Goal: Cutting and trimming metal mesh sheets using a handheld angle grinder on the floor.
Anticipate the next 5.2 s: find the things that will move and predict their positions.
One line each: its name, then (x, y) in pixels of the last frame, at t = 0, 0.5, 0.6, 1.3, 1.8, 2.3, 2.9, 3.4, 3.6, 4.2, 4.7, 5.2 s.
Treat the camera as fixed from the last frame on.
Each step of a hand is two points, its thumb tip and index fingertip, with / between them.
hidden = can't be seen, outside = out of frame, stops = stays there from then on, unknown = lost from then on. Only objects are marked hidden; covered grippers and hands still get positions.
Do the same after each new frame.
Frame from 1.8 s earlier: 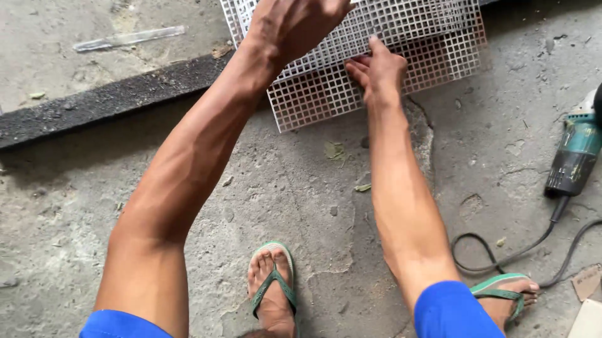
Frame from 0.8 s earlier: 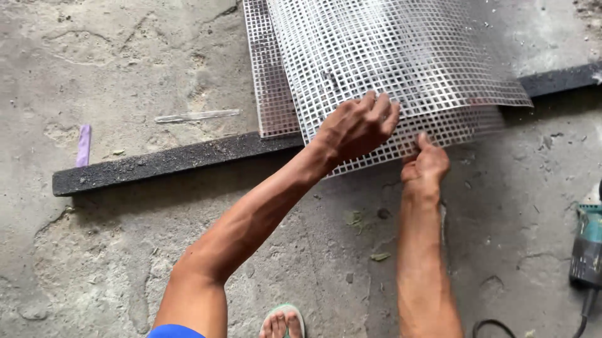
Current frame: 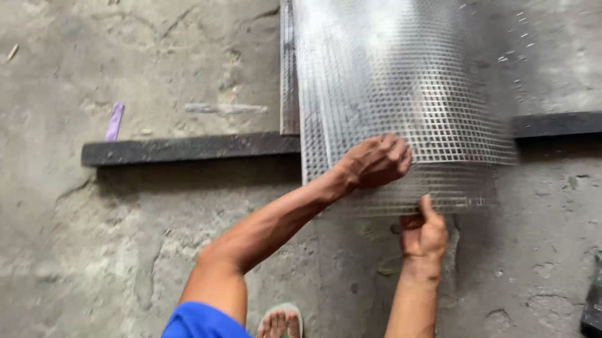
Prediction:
teal angle grinder: (594, 300) (594, 300) (594, 300) (594, 300) (594, 300) (594, 300) (594, 300) outside outside outside (548, 328) (442, 318)
perforated metal mesh sheet: (400, 84) (424, 90) (404, 101) (423, 118) (409, 176) (405, 171) (390, 180) (378, 187) stops
perforated metal mesh sheet: (409, 188) (411, 192) (402, 191) (423, 173) (417, 216) (466, 228) (407, 215) (400, 217) stops
left hand: (398, 158)/(400, 152) (398, 164)/(402, 159) (393, 165)/(398, 163) (385, 169)/(392, 165) (381, 192)/(391, 191) (389, 179)/(404, 179) unknown
right hand: (423, 201)/(416, 211) (400, 203)/(397, 210) (405, 192)/(404, 197) (416, 185)/(412, 188) (414, 222)/(409, 229) (448, 235)/(448, 225) (419, 223)/(414, 223) outside outside outside (568, 320)/(553, 300) (468, 314)/(456, 304)

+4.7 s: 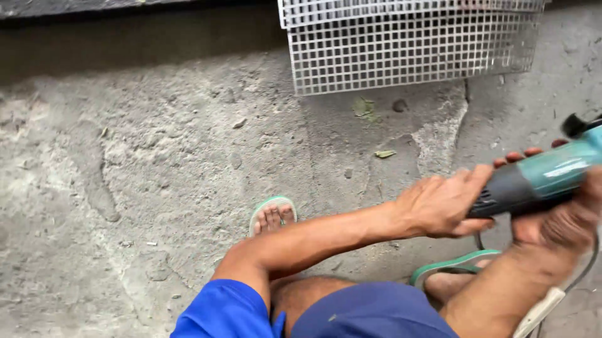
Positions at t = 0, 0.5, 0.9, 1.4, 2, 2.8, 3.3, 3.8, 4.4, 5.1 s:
teal angle grinder: (550, 176) (430, 182) (376, 166) (297, 155) (257, 132) (313, 133) (258, 119) (325, 117) (422, 116) (443, 98)
perforated metal mesh sheet: (409, 9) (409, 9) (409, 9) (409, 9) outside outside outside outside (348, 3) outside
perforated metal mesh sheet: (409, 52) (409, 52) (409, 52) (409, 52) (392, 47) (393, 52) (400, 49) (385, 47) (374, 50) (385, 39)
left hand: (483, 225)/(482, 174) (374, 237)/(396, 192) (360, 252)/(376, 210) (220, 59)/(225, 58) (304, 10)/(301, 21) (309, 11)/(312, 16) (308, 9)/(315, 16) (294, 9)/(299, 16) (281, 10)/(273, 18) (269, 18)/(264, 24)
right hand: (584, 169)/(557, 145) (460, 167)/(446, 157) (386, 154)/(405, 152) (320, 162)/(354, 148) (297, 156)/(326, 138) (330, 154)/(362, 139) (298, 147)/(326, 125) (343, 145)/(374, 132) (410, 142)/(442, 134) (409, 141)/(445, 125)

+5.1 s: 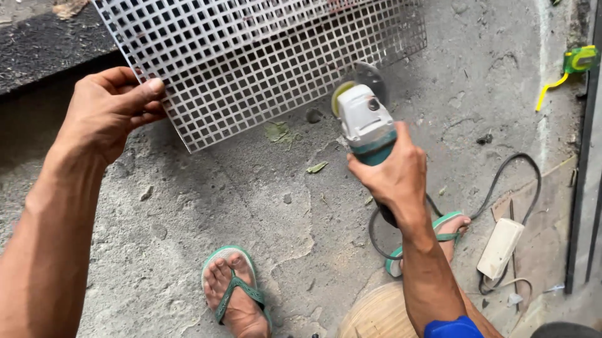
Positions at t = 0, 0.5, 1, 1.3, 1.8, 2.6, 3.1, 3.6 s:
teal angle grinder: (370, 136) (378, 133) (424, 120) (436, 107) (487, 93) (497, 144) (482, 145) (482, 154)
perforated metal mesh sheet: (226, 26) (225, 21) (220, 18) (216, 4) outside outside outside outside
perforated metal mesh sheet: (292, 75) (303, 75) (288, 85) (278, 87) (294, 71) outside outside outside
left hand: (158, 80)/(154, 85) (160, 88)/(153, 98) (132, 109)/(125, 114) (115, 115)/(110, 120) (128, 96)/(129, 104) (256, 6)/outside (265, 6)/outside outside
right hand: (354, 158)/(383, 131) (363, 151)/(391, 130) (405, 134)/(428, 116) (418, 121)/(439, 101) (466, 102)/(492, 96) (488, 131)/(496, 134) (476, 136)/(484, 136) (474, 145)/(482, 144)

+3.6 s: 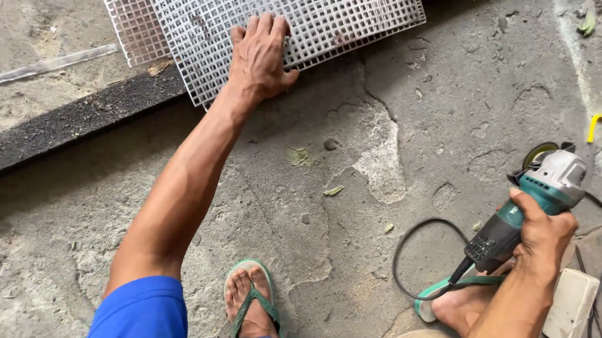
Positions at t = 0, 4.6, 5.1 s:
teal angle grinder: (531, 202) (357, 157) (295, 152)
perforated metal mesh sheet: (282, 28) (226, 54) (226, 54)
perforated metal mesh sheet: (315, 59) (270, 90) (270, 90)
left hand: (291, 65)/(279, 33) (190, 80)/(149, 98) unknown
right hand: (520, 192)/(531, 191) (337, 169)/(361, 148) (283, 170)/(303, 142)

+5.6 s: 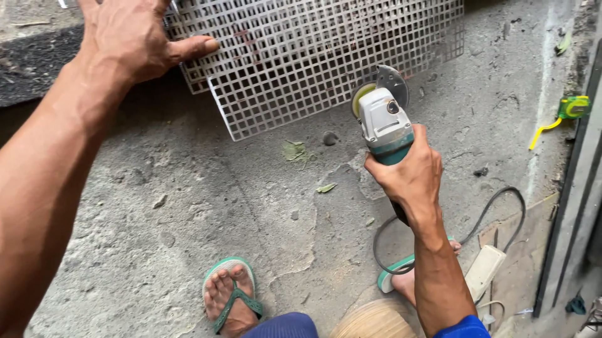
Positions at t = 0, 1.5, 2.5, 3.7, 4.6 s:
teal angle grinder: (388, 141) (411, 133) (413, 135) (465, 105) (463, 172)
left hand: (216, 41)/outside (210, 53)/outside (197, 51)/outside (147, 62)/outside (427, 229)/(405, 220)
right hand: (370, 156)/(398, 136) (396, 151)/(421, 128) (398, 150)/(428, 130) (445, 115)/(470, 98) (462, 169)/(456, 159)

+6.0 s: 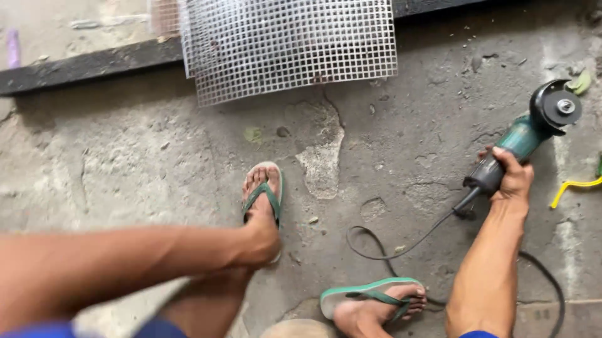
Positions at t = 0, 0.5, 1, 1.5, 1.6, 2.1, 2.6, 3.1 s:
teal angle grinder: (520, 141) (512, 123) (490, 121) (516, 122) (520, 127) (513, 135) (451, 131) (451, 131)
left hand: (261, 201)/(268, 175) (273, 184)/(271, 174) (261, 172)/(260, 169) (271, 171)/(271, 167) (270, 163)/(269, 158) (276, 120)/(273, 91) (252, 117)/(264, 90) (260, 112)/(255, 88)
right hand: (499, 151)/(499, 145) (478, 145)/(514, 157) (466, 142)/(503, 150) (482, 145)/(516, 156) (488, 150)/(531, 162) (494, 152)/(535, 165) (359, 123)/(371, 100) (278, 116)/(270, 86)

